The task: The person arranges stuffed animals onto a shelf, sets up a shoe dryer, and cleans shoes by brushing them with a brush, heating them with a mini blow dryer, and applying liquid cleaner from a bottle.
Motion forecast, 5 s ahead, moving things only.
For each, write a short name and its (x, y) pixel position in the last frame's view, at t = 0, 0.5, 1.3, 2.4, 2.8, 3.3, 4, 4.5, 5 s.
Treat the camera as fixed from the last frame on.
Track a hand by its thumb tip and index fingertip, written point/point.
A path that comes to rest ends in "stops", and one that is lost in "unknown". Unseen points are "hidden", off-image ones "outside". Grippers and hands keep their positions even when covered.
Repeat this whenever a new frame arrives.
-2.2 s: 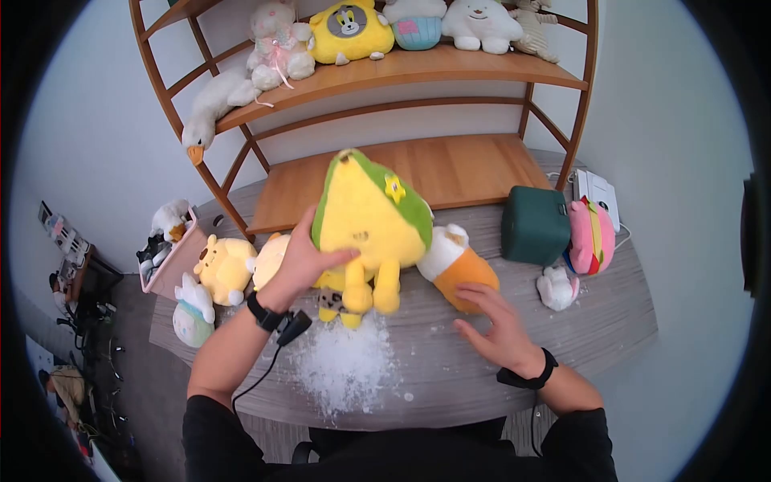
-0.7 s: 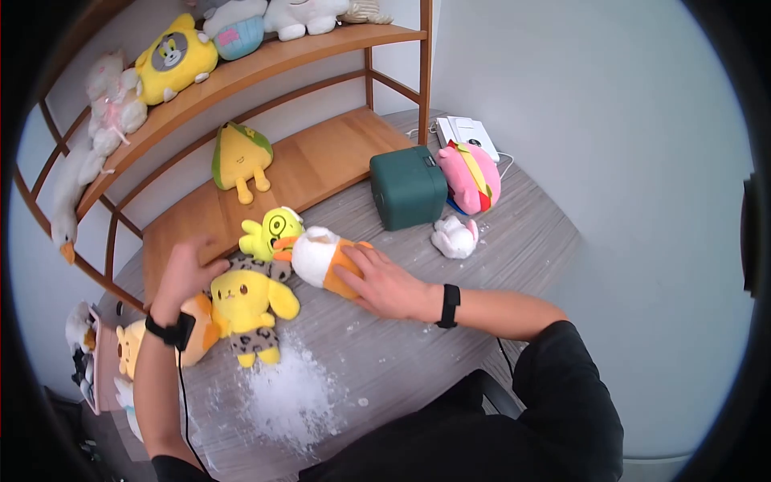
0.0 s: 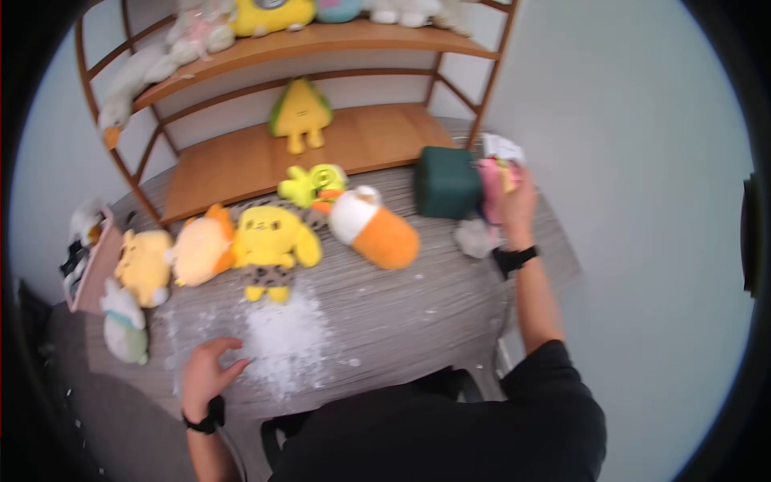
pink burger plush with bear face: (496, 187) (502, 184) (384, 281) (229, 147) (238, 131) (243, 129) (242, 127) (243, 125) (235, 128)
left hand: (245, 363)/(237, 346) (252, 341)/(247, 325) (282, 271)/(259, 245) (216, 166)/(205, 144) (232, 142)/(216, 129) (236, 146)/(223, 126) (231, 147)/(218, 126) (231, 145)/(217, 112) (225, 144)/(227, 111)
right hand: (494, 176)/(511, 163) (501, 192)/(523, 168) (407, 301)/(404, 240) (387, 272)/(385, 217) (394, 275)/(383, 227) stops

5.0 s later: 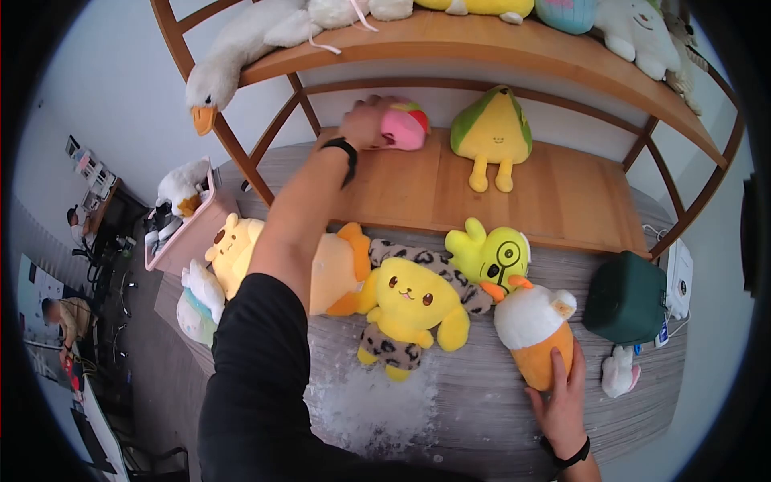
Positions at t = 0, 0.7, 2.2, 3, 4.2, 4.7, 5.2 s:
pink burger plush with bear face: (400, 125) (343, 127) (332, 131) stops
orange and white duck plush: (536, 331) (536, 331) (542, 330) (492, 405) (490, 383) stops
round pale yellow dog plush with brown beret: (235, 252) (235, 252) (235, 252) (235, 252) (239, 247) (400, 340) (512, 309)
left hand: (383, 142)/(392, 101) (321, 157)/(328, 101) (396, 391)/(399, 374) (434, 470)/(451, 411) (229, 276)/(230, 266) (347, 383)/(320, 336) (476, 359)/(473, 301)
right hand: (532, 394)/(555, 350) (534, 388)/(557, 343) (542, 392)/(581, 353) (480, 481)/(518, 399) (519, 392)/(550, 350) (438, 434)/(491, 356) (555, 404)/(609, 341)

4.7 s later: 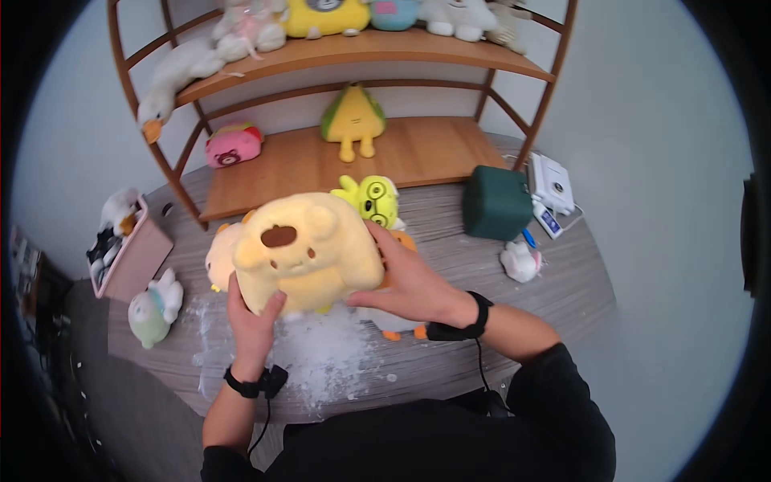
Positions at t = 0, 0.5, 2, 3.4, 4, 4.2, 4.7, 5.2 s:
round pale yellow dog plush with brown beret: (308, 252) (383, 219) (465, 109) stops
yellow dog plush with leopard hat and shorts: (314, 248) (314, 248) (314, 248) (344, 247) (279, 151) (281, 129) (284, 114) (286, 113)
left hand: (279, 291)/(252, 263) (365, 246)/(349, 210) (426, 145)/(414, 133) (337, 289)/(317, 248) (278, 158)/(274, 149) (279, 126)/(275, 122) (283, 113)/(279, 109) (285, 115)/(278, 111)
right hand: (354, 295)/(363, 221) (438, 256)/(455, 199) (506, 346)/(508, 333) (337, 305)/(337, 274) (383, 302)/(382, 260) (389, 308)/(382, 270) (382, 308)/(374, 276) (381, 308)/(374, 276)

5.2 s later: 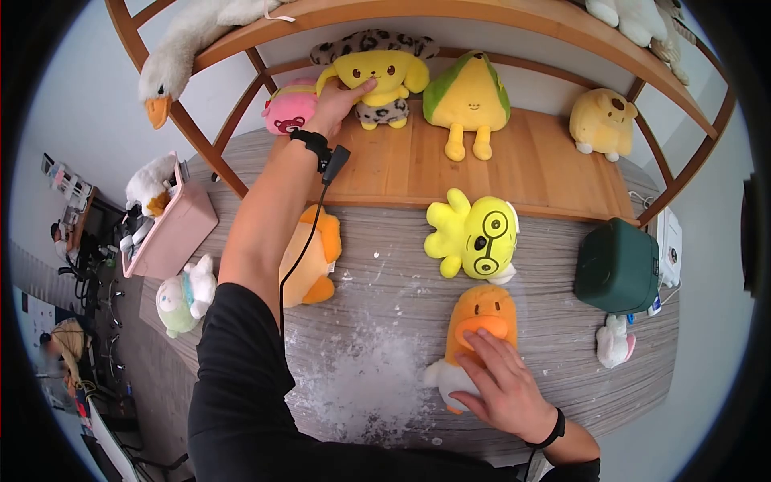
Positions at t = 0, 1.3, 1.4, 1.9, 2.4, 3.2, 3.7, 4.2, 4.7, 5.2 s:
white plush with mint green hood: (186, 296) (186, 296) (186, 296) (191, 293) (172, 289) (530, 221) (541, 105) stops
left hand: (375, 80)/(365, 73) (246, 308)/(233, 291) (263, 332)/(249, 316) (189, 295)/(161, 289) (168, 308)/(147, 301) (386, 395)/(360, 378) (304, 385)/(290, 350) (314, 377)/(304, 343) (313, 391)/(304, 361) (329, 419)/(324, 396)
right hand: (456, 398)/(461, 359) (474, 431)/(484, 402) (473, 435)/(481, 408) (496, 431)/(518, 406) (501, 422)/(524, 396) (525, 288)/(536, 230) (543, 120)/(548, 111) (543, 120)/(553, 117) (550, 121)/(557, 123) (471, 249)/(499, 211)

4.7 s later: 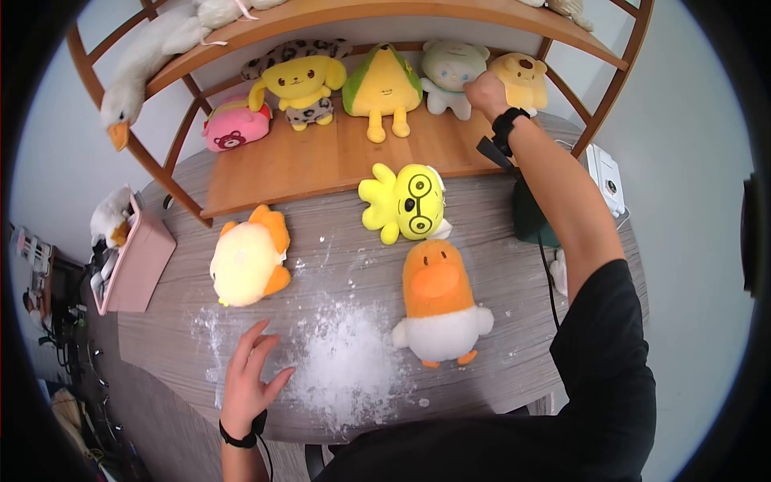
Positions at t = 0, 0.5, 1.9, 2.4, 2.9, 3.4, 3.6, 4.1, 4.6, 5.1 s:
neon yellow plush with glasses: (405, 202) (395, 204) (209, 88) stops
cream and orange fish plush: (249, 257) (249, 257) (249, 257) (249, 257) (249, 257) (237, 232) (199, 180) (201, 170) stops
left hand: (291, 373)/(275, 342) (310, 391)/(298, 365) (214, 96)/(200, 101) (214, 103)/(194, 108) (225, 256)/(197, 256) (230, 257)/(216, 238) (203, 208)/(182, 204) (206, 189)/(185, 194) (210, 195)/(180, 201) (335, 310)/(312, 274)
right hand: (459, 91)/(467, 91) (404, 213)/(423, 176) (450, 358)/(440, 325) (447, 366)/(438, 331) (447, 363)/(442, 329) (451, 362)/(449, 330) (453, 362)/(451, 330) (451, 363)/(447, 330) (448, 367)/(446, 324) (442, 356)/(460, 296)

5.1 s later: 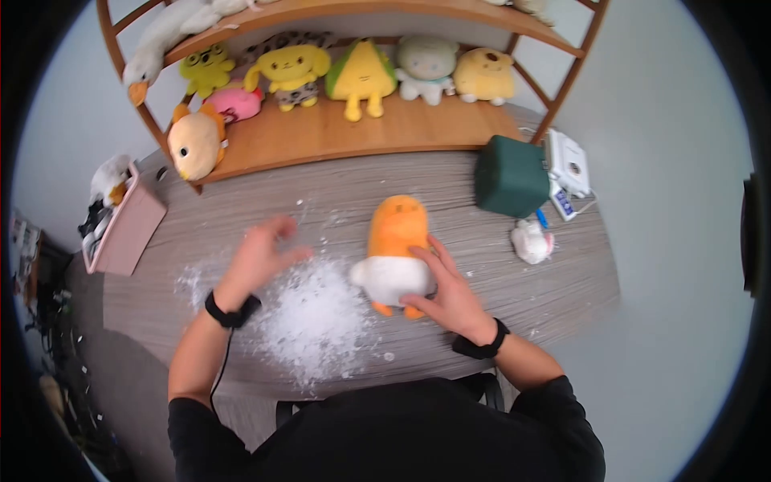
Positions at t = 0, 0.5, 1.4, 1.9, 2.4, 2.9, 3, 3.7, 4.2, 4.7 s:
orange and white duck plush: (396, 254) (407, 230) (511, 85) (513, 107) stops
small white rabbit plush with pink ears: (532, 240) (532, 240) (532, 240) (532, 240) (532, 240) (532, 240) (532, 240) (532, 240) (527, 241) (474, 274)
left hand: (306, 254)/(288, 223) (395, 283)/(378, 222) (301, 301)/(292, 271) (300, 295)/(293, 268) (297, 297)/(289, 270) (272, 288)/(260, 267) (261, 289)/(249, 270) (326, 303)/(328, 292) (344, 334)/(341, 320) (380, 320)/(378, 287)
right hand: (402, 300)/(418, 243) (409, 265)/(417, 227) (507, 85)/(508, 78) (509, 109)/(511, 104) (513, 114)/(513, 113) (538, 115)/(533, 117) (541, 113)/(538, 120) (521, 340)/(535, 345) (525, 263)/(541, 231) (503, 276)/(482, 244)

